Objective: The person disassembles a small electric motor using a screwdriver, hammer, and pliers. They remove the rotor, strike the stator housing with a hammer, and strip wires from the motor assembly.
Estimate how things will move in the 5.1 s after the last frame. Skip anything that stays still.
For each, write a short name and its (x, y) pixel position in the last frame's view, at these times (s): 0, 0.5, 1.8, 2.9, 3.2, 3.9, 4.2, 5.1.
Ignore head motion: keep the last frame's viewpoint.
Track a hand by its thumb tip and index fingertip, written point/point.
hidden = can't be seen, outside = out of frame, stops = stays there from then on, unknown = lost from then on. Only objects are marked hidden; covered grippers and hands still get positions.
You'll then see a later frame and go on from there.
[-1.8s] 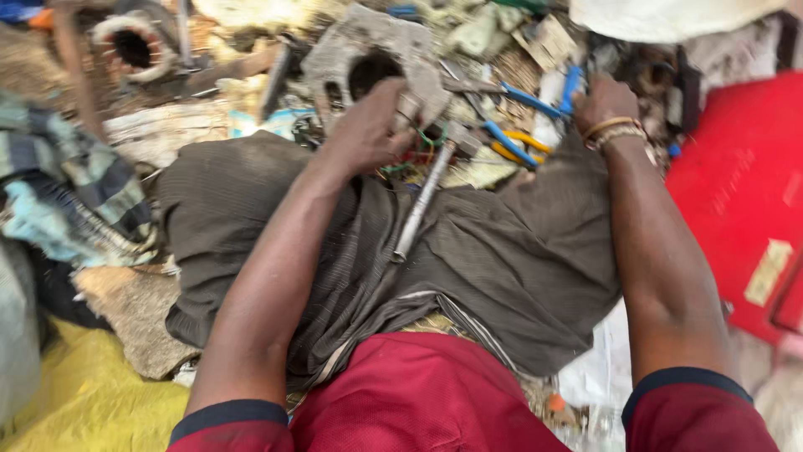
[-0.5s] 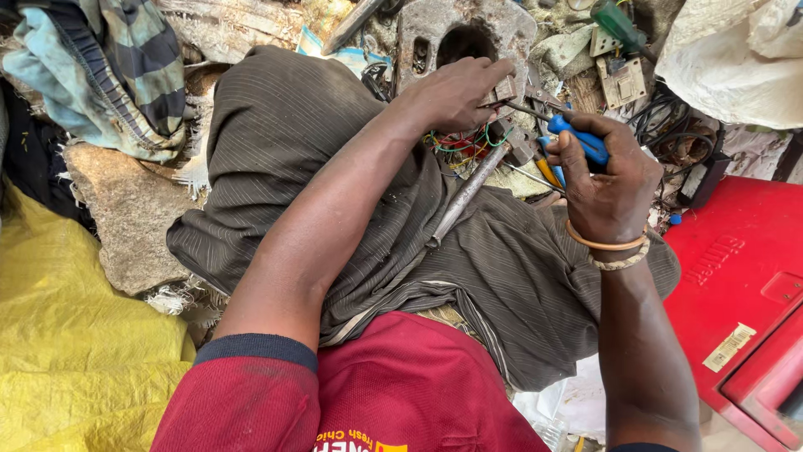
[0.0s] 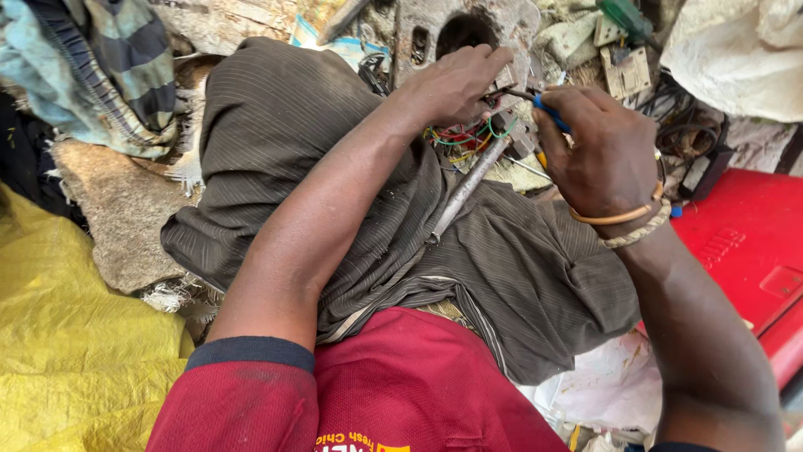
blue-handled screwdriver: (542, 104) (545, 124) (510, 124) (523, 376) (514, 261) (504, 122) (509, 109) (597, 143)
small motor stator with colored wires: (489, 95) (500, 90) (489, 99) (461, 78) (464, 78) (466, 86) (461, 91) (465, 78)
left hand: (488, 114)/(505, 57) (481, 120)/(517, 63) (474, 123)/(501, 77) (470, 92)/(466, 36) (466, 84)/(466, 40) (461, 74)/(473, 6) (445, 12)/outside (478, 39)/(481, 17)
right hand: (536, 117)/(546, 110) (538, 134)/(553, 123) (520, 137)/(524, 141) (540, 359)/(510, 331) (552, 277)/(586, 258) (469, 116)/(501, 108) (475, 108)/(504, 93) (482, 97)/(481, 95)

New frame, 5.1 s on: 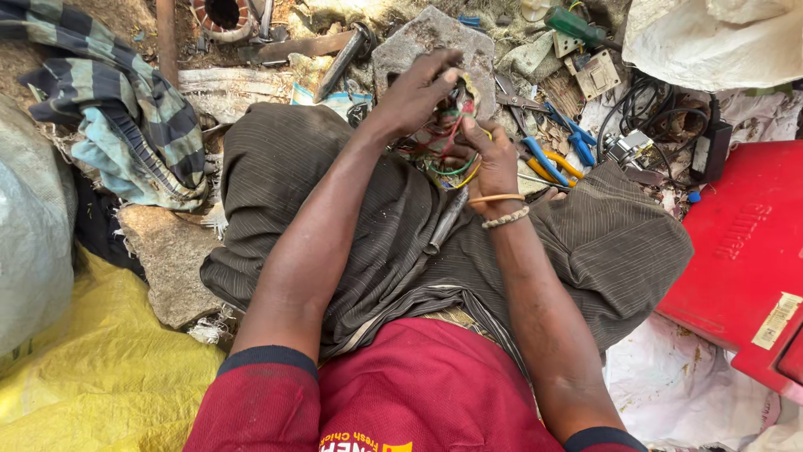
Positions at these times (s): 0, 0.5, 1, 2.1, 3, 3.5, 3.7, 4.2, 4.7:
steel-handled hammer: (454, 211) (454, 211) (467, 188) (477, 180) (518, 192) (511, 186) (494, 186) (509, 184) (518, 154)
small motor stator with colored wires: (454, 110) (452, 106) (451, 108) (444, 119) (455, 117) (461, 117) (459, 119) (457, 122) (461, 126)
left hand: (458, 75)/(459, 57) (442, 149)/(439, 104) (456, 136)/(442, 100) (440, 150)/(459, 81) (459, 160)/(467, 90) (461, 162)/(468, 90) (459, 164)/(467, 86) (456, 160)/(475, 92) (455, 165)/(472, 91)
right hand: (472, 123)/(472, 122) (476, 149)/(461, 134) (465, 191)/(478, 181) (465, 205)/(504, 161) (490, 224)/(539, 185) (487, 216)/(530, 180) (480, 215)/(521, 178) (494, 214)/(529, 176) (506, 203)/(552, 150)

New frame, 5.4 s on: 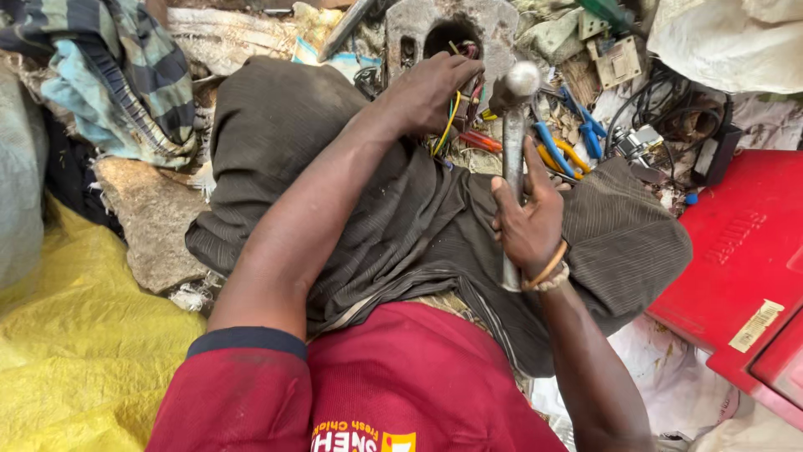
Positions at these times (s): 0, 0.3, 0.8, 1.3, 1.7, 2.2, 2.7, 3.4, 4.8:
steel-handled hammer: (513, 148) (525, 154) (500, 155) (497, 163) (492, 167) (513, 148) (523, 160) (529, 186) (550, 173)
left hand: (468, 123)/(482, 68) (462, 138)/(484, 71) (465, 138)/(477, 67) (468, 151)/(475, 87) (469, 141)/(477, 83) (460, 145)/(477, 64) (458, 140)/(485, 63) (465, 131)/(457, 71) (466, 139)/(500, 67)
right hand: (498, 181)/(536, 134) (502, 188)/(547, 142) (488, 182)/(523, 142) (477, 185)/(490, 171) (476, 184)/(488, 175) (495, 167)/(501, 154) (502, 185)/(513, 163) (505, 207)/(505, 198) (516, 191)/(528, 177)

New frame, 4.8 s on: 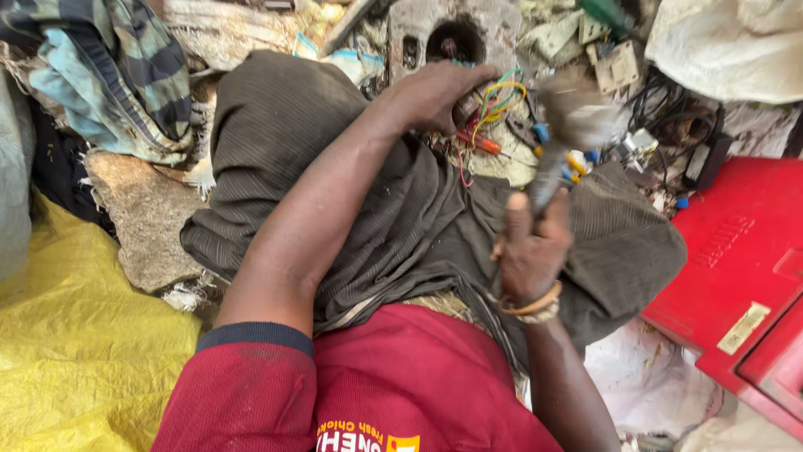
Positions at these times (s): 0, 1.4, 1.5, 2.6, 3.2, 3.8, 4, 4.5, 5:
steel-handled hammer: (548, 176) (489, 181) (487, 187) (541, 176) (507, 164) (514, 177) (502, 181) (463, 225) (463, 225)
small motor stator with colored wires: (469, 107) (476, 103) (476, 109) (470, 104) (471, 101) (469, 95) (467, 117) (469, 141) (470, 142)
left hand: (463, 139)/(498, 68) (466, 140)/(501, 72) (463, 136)/(502, 73) (459, 140)/(494, 64) (458, 134)/(489, 65) (464, 124)/(477, 63) (460, 108)/(468, 77) (458, 129)/(471, 115) (455, 96)/(455, 73)
right hand: (514, 193)/(526, 179) (477, 201)/(489, 175) (474, 201)/(483, 178) (505, 192)/(511, 179) (481, 174)/(483, 158) (495, 182)/(489, 178) (485, 166)/(493, 159) (421, 147)/(500, 120) (425, 140)/(468, 123)

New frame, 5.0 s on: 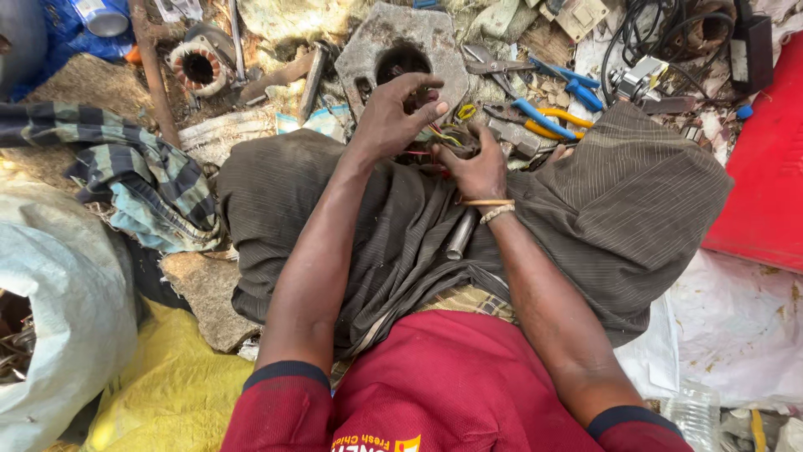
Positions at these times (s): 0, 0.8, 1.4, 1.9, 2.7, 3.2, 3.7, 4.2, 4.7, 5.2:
blue-handled snips: (532, 87) (532, 87) (532, 87) (504, 67) (562, 155) (423, 216) (432, 206) (430, 201) (549, 119) (543, 44)
small motor stator with colored wires: (457, 142) (459, 132) (474, 136) (485, 155) (493, 153) (493, 153) (493, 153) (493, 153) (493, 153) (473, 140)
small metal motor end bracket: hidden (410, 145) (380, 162) (353, 163) (336, 134) (360, 144) (372, 147) (375, 151) hidden hidden
left hand: (441, 104)/(435, 84) (434, 152)/(410, 115) (403, 142)/(382, 96) (368, 183)/(338, 136) (350, 138)/(333, 111) (379, 144)/(358, 122) (383, 151)/(365, 126) (386, 147)/(364, 129) (299, 90)/(261, 64) (438, 150)/(437, 136)
right hand: (432, 153)/(471, 121) (474, 121)/(452, 116) (445, 107)/(453, 92) (480, 105)/(482, 100) (468, 183)/(460, 98) (414, 255)/(404, 221) (408, 241)/(396, 218) (402, 234)/(398, 220) (532, 121)/(497, 105) (540, 60)/(567, 35)

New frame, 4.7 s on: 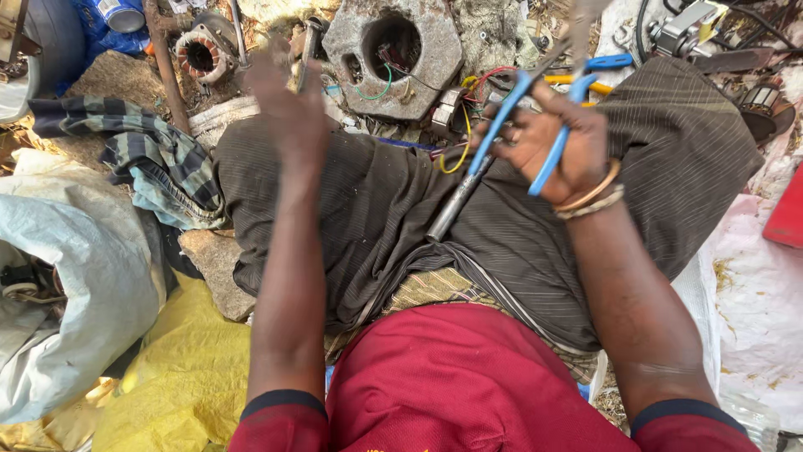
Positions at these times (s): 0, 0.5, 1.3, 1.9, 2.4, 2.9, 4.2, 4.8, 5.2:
blue-handled snips: (550, 88) outside outside outside outside outside outside outside outside
small motor stator with colored wires: (449, 113) (454, 117) (400, 137) (585, 30) outside hidden hidden hidden hidden
copper coil with colored leads: hidden hidden hidden (419, 86) (444, 85) (473, 83) (456, 114) (399, 62) (438, 46)
left hand: (313, 71)/(275, 47) (460, 127)/(458, 112) (403, 82)/(444, 98) (378, 53)/(409, 63) (409, 11)/outside (469, 53)/(484, 38) (448, 126)/(416, 95) (386, 75)/(403, 86) (425, 65)/(432, 76)
right hand: (547, 91)/(512, 73) (575, 17)/outside (490, 115)/(468, 102) outside (194, 111)/(165, 57) (545, 71)/(546, 24) (494, 107)/(495, 86) outside (610, 5)/(630, 4)

